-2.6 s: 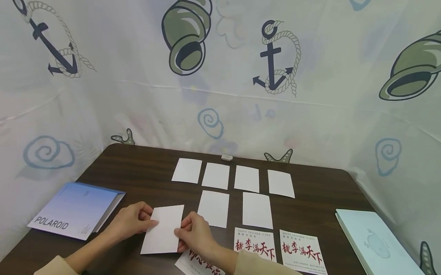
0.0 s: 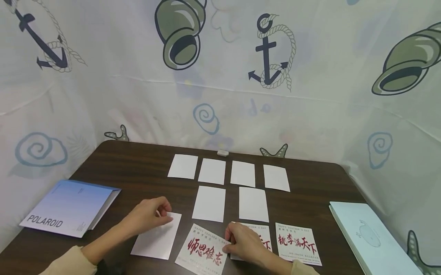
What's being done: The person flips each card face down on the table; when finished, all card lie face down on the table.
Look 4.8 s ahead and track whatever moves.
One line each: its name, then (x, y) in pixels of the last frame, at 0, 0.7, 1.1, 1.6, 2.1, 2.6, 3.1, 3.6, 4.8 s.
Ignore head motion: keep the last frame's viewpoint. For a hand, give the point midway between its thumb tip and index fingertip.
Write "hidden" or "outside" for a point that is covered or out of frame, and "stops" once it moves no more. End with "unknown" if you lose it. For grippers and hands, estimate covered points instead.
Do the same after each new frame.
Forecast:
white card with red 师恩难忘 calligraphy: (203, 251) (202, 249) (193, 246) (201, 240) (201, 238) (199, 242) stops
left hand: (166, 216) (186, 227) (188, 224) (190, 227) (179, 224) (180, 227) (179, 228) (180, 228) (230, 216)
right hand: (220, 245) (213, 238) (182, 246) (200, 241) (214, 242) (213, 247) (232, 229) (260, 230) (255, 226)

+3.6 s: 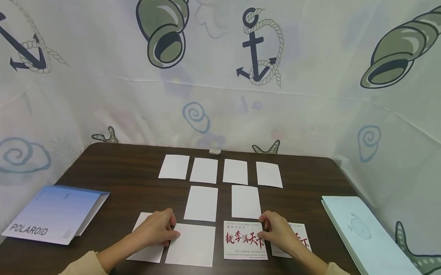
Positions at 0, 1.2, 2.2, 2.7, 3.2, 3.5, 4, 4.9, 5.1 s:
left hand: (171, 231) (222, 216) (230, 217) (221, 221) (222, 228) (222, 229) (221, 228) (226, 221) (238, 218)
right hand: (252, 228) (247, 225) (248, 228) (254, 233) (253, 244) (253, 243) (260, 234) (298, 226) (299, 226)

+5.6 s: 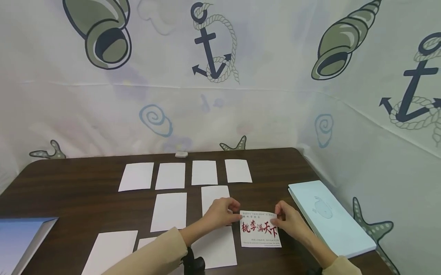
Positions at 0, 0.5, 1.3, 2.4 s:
right hand: (269, 217) (268, 215) (244, 226) (272, 216)

